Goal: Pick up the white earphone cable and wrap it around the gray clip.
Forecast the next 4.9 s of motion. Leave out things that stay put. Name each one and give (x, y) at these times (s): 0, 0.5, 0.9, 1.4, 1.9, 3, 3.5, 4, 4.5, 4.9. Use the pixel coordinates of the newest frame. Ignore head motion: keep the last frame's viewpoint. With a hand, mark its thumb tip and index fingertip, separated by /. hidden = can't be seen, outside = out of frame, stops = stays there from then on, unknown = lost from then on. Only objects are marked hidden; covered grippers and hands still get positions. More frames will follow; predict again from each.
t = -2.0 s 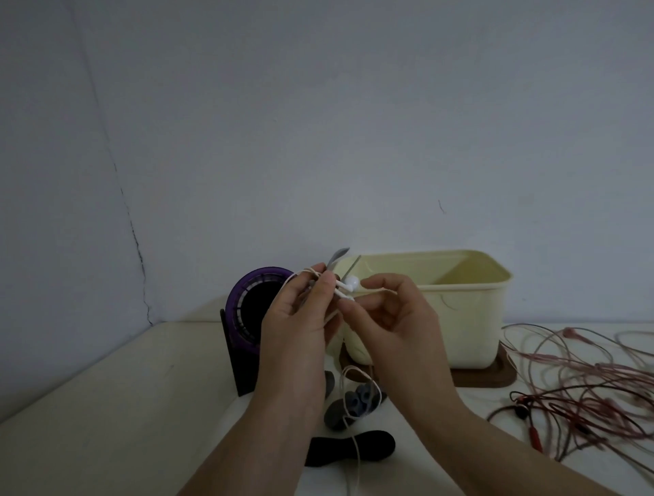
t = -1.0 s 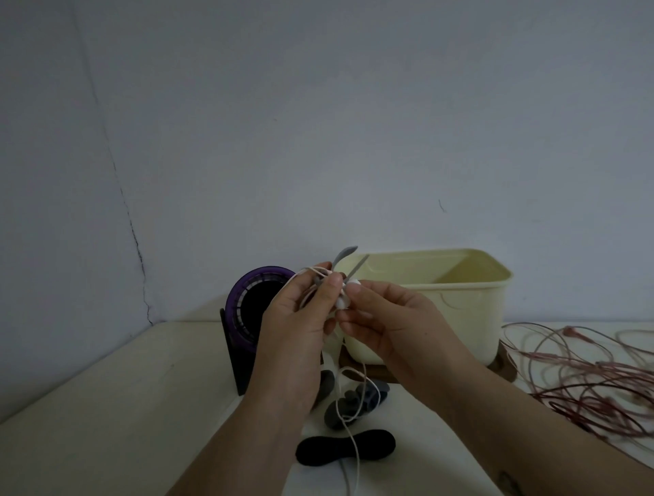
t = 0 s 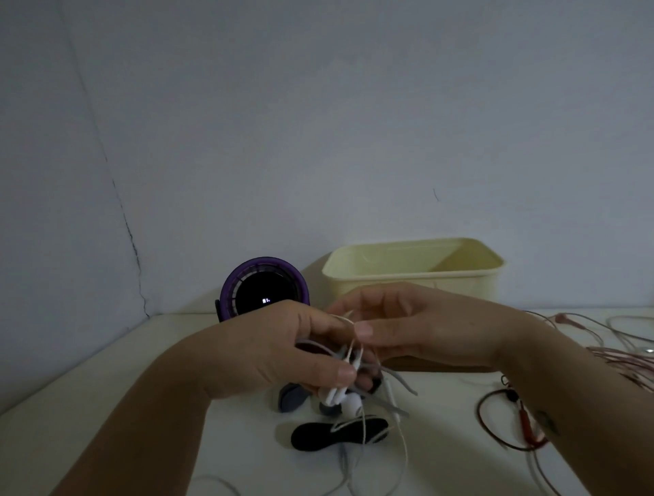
white earphones: (346, 387) (346, 383) (344, 384) (352, 380) (352, 362) (354, 273) (358, 275) (348, 275) (320, 270) (332, 287)
light gray cable clip: (356, 368) (353, 369) (351, 366) (351, 355) (345, 329) (330, 260) (335, 263) (333, 269) (306, 271) (319, 278)
left hand: (359, 376)/(382, 359) (346, 385)/(352, 338) (355, 383)/(359, 324) (355, 376)/(361, 304) (354, 346)/(358, 249) (334, 258)/(338, 246) (336, 266)/(341, 250) (327, 273)/(340, 265) (309, 266)/(315, 262) (324, 277)/(316, 261)
right hand: (351, 338)/(320, 326) (362, 347)/(347, 339) (347, 352)/(347, 347) (349, 323)/(355, 324) (338, 301)/(343, 311) (341, 259)/(338, 266) (346, 270)/(338, 273) (359, 264)/(342, 280) (312, 322)/(324, 345) (335, 301)/(358, 343)

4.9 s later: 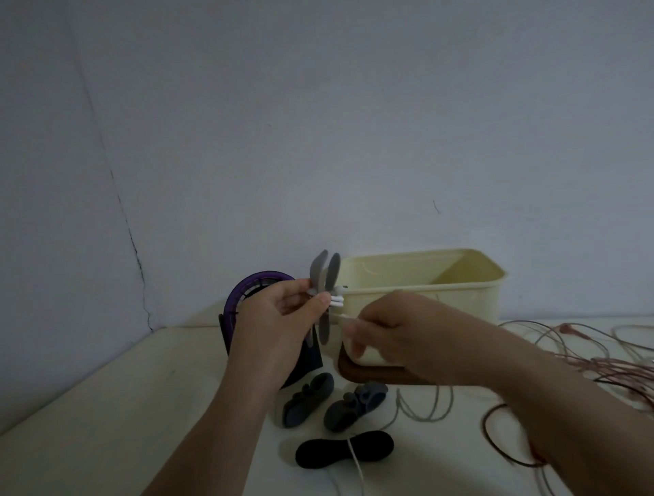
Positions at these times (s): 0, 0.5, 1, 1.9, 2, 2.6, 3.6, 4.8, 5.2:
white earphones: (335, 302) (388, 326) (383, 287) (359, 297) (368, 301) (415, 330) (405, 317) (309, 261) (337, 277)
light gray cable clip: (322, 292) (377, 316) (368, 282) (348, 291) (357, 294) (405, 316) (392, 305) (306, 266) (326, 270)
left hand: (327, 292)/(318, 276) (374, 326)/(378, 299) (375, 287)/(380, 269) (354, 299)/(353, 278) (361, 304)/(358, 282) (400, 337)/(402, 300) (393, 323)/(397, 284) (308, 270)/(334, 256) (331, 272)/(348, 267)
right hand: (338, 317)/(361, 359) (401, 234)/(411, 275) (361, 290)/(367, 321) (364, 275)/(378, 307) (373, 269)/(385, 294) (414, 251)/(410, 271) (361, 303)/(351, 313) (313, 332)/(341, 351) (321, 314)/(335, 343)

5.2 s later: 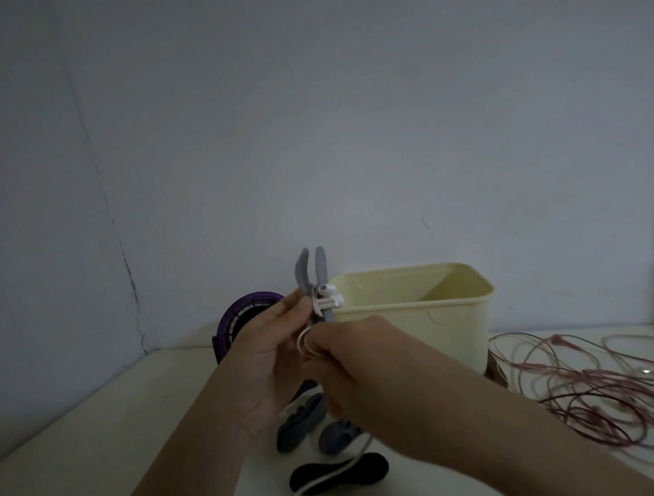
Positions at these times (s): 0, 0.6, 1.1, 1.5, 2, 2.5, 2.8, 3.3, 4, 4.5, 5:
white earphones: (325, 300) (347, 310) (358, 324) (382, 340) (406, 348) (368, 313) (302, 287) (350, 318) (366, 305) (307, 299) (382, 337)
light gray cable clip: (315, 294) (334, 307) (345, 323) (370, 334) (393, 334) (358, 308) (293, 290) (338, 314) (356, 301) (299, 300) (370, 329)
left hand: (318, 296)/(336, 289) (338, 315)/(331, 293) (348, 327)/(357, 310) (376, 343)/(370, 320) (395, 354)/(399, 321) (359, 319)/(364, 295) (292, 295)/(301, 278) (343, 331)/(342, 305) (360, 310)/(359, 287) (299, 300)/(308, 289) (368, 343)/(370, 319)
right hand: (310, 338)/(325, 365) (357, 288)/(366, 315) (358, 288)/(355, 306) (374, 284)/(385, 296) (380, 307)/(374, 330) (354, 312)/(372, 340) (313, 353)/(299, 373) (364, 274)/(360, 296) (356, 301)/(359, 334) (327, 337)/(324, 358) (387, 261)/(392, 276)

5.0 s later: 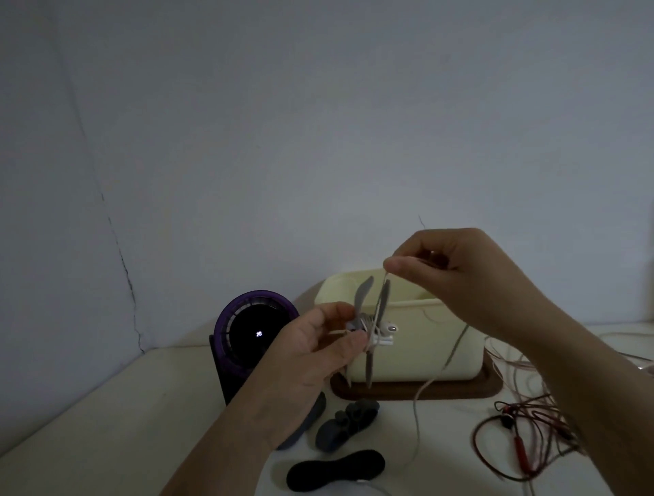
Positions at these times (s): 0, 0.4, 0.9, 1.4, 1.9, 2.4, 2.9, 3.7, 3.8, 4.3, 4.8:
white earphones: (378, 334) (367, 306) (308, 293) (341, 325) (390, 339) (309, 290) (382, 349) (322, 303) (343, 319) (368, 294) (326, 296)
light gray cable clip: (366, 327) (357, 304) (300, 298) (335, 320) (378, 334) (300, 295) (372, 342) (315, 303) (333, 315) (358, 297) (317, 296)
left hand: (364, 341)/(366, 317) (350, 317)/(367, 287) (299, 298)/(312, 287) (344, 326)/(337, 310) (379, 352)/(384, 320) (299, 296)/(311, 285) (372, 357)/(371, 329) (314, 311)/(311, 296) (333, 324)/(329, 305) (355, 320)/(361, 280) (312, 307)/(315, 289)
right hand: (382, 259)/(388, 274) (346, 302)/(356, 332) (326, 341)/(323, 355) (337, 304)/(335, 320) (375, 280)/(372, 298) (331, 340)/(329, 359) (382, 280)/(384, 288) (334, 311)/(334, 328) (352, 283)/(351, 304) (347, 301)/(351, 330) (340, 295)/(338, 315)

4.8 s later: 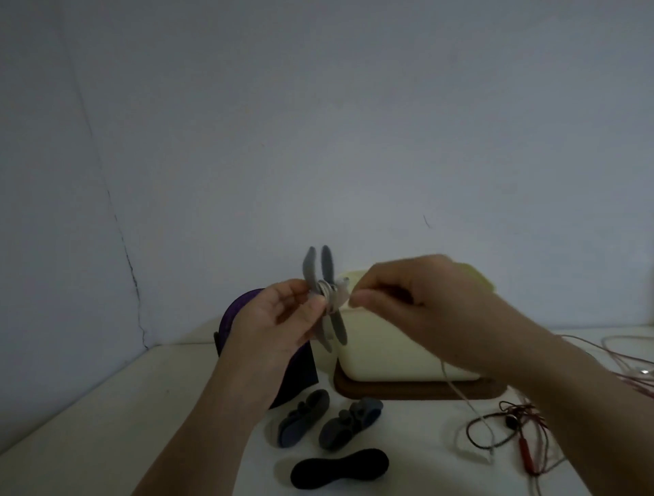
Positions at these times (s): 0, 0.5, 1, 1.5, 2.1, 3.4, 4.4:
white earphones: (333, 295) (393, 329) (311, 283) (390, 347) (312, 281) (379, 338) (340, 305)
light gray cable clip: (324, 295) (384, 329) (303, 286) (382, 345) (304, 283) (377, 324) (337, 308)
left hand: (319, 305)/(322, 287) (378, 345)/(391, 308) (299, 290)/(310, 278) (375, 356)/(378, 325) (298, 287)/(311, 273) (371, 345)/(370, 311) (346, 320)/(337, 289)
right hand: (348, 293)/(345, 313) (351, 293)/(369, 316) (340, 311)/(345, 333) (394, 255)/(395, 283) (329, 322)/(328, 340) (356, 313)/(365, 320) (341, 302)/(351, 306)

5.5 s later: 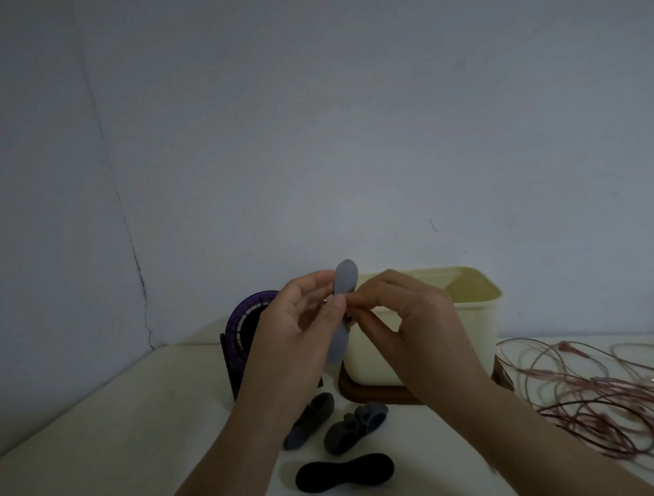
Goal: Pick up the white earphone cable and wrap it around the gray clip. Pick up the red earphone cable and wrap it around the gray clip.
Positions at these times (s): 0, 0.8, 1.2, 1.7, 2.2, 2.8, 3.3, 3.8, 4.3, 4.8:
white earphones: (347, 304) (355, 267) (353, 260) (356, 264) (355, 293) (414, 294) hidden hidden hidden hidden
light gray cable clip: (341, 307) (341, 272) (341, 266) (341, 269) (349, 298) (405, 288) hidden hidden hidden hidden
red earphones: (588, 421) (588, 421) (588, 421) (588, 421) (588, 421) (588, 421) (588, 421) outside (653, 412) (508, 290)
left hand: (343, 295)/(345, 274) (337, 283)/(343, 250) (338, 284)/(343, 241) (338, 282)/(347, 251) (338, 295)/(343, 264) (384, 321)/(391, 287) (462, 358)/(471, 338) (551, 421)/(559, 406) (414, 279)/(449, 290) (339, 201)/(377, 192)
right hand: (351, 300)/(338, 298) (345, 285)/(338, 233) (348, 277)/(339, 224) (339, 282)/(338, 227) (363, 299)/(348, 265) (412, 260)/(410, 251) (542, 337)/(532, 334) (641, 433)/(628, 397) outside outside

